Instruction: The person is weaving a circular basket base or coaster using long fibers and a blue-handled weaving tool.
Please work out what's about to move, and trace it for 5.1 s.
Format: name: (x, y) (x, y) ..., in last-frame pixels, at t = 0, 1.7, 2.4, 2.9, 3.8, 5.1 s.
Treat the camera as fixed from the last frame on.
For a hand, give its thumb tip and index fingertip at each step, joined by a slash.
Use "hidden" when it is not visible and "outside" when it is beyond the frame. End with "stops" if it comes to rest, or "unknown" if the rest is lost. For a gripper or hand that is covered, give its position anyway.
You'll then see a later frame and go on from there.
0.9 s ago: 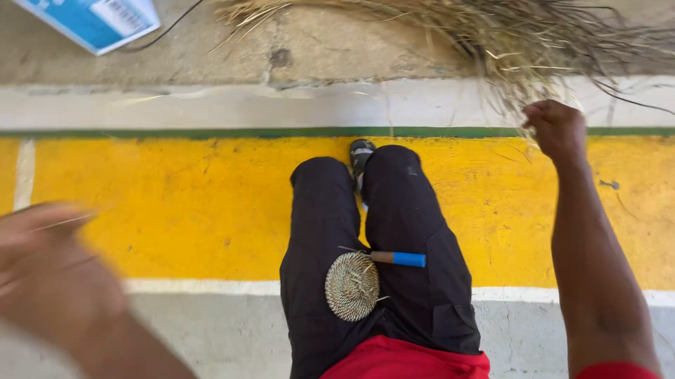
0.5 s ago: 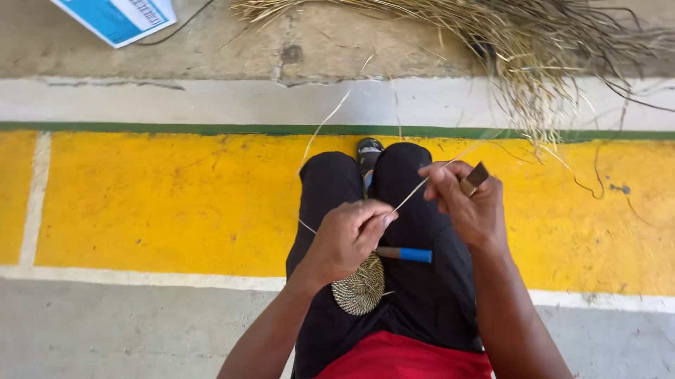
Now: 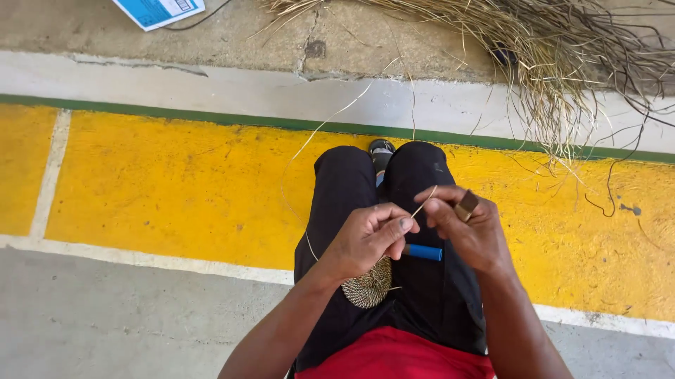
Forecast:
round woven basket base: (366, 279) (366, 279) (366, 279) (379, 275) (404, 263) (406, 268)
long pale fiber strand: (420, 207) (352, 206) (473, 172) (364, 212) (444, 218) (492, 206)
blue-handled weaving awl: (415, 251) (415, 251) (415, 251) (415, 265) (451, 314) (451, 314)
left hand: (407, 219)/(413, 229) (330, 219)/(337, 206) (397, 223)/(394, 203) (379, 249)/(376, 237) (402, 244)/(405, 240) (405, 248)/(407, 247)

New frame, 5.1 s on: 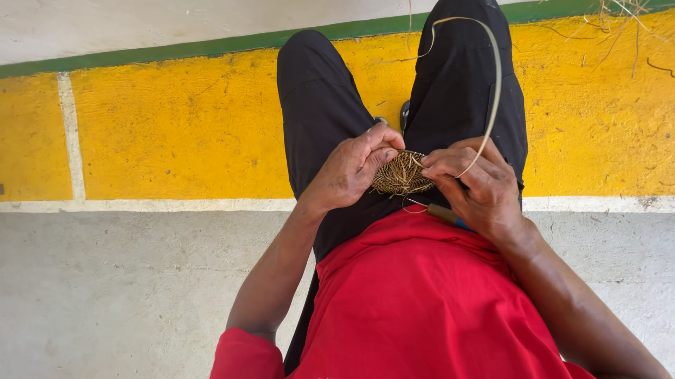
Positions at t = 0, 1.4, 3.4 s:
round woven basket base: (402, 173) (408, 193) (419, 184)
long pale fiber strand: (497, 74) (479, 90) hidden
left hand: (395, 149)/(398, 148) (400, 190)/(411, 181) (413, 176)/(420, 167)
right hand: (426, 174)/(431, 168) (432, 127)/(433, 127) unknown

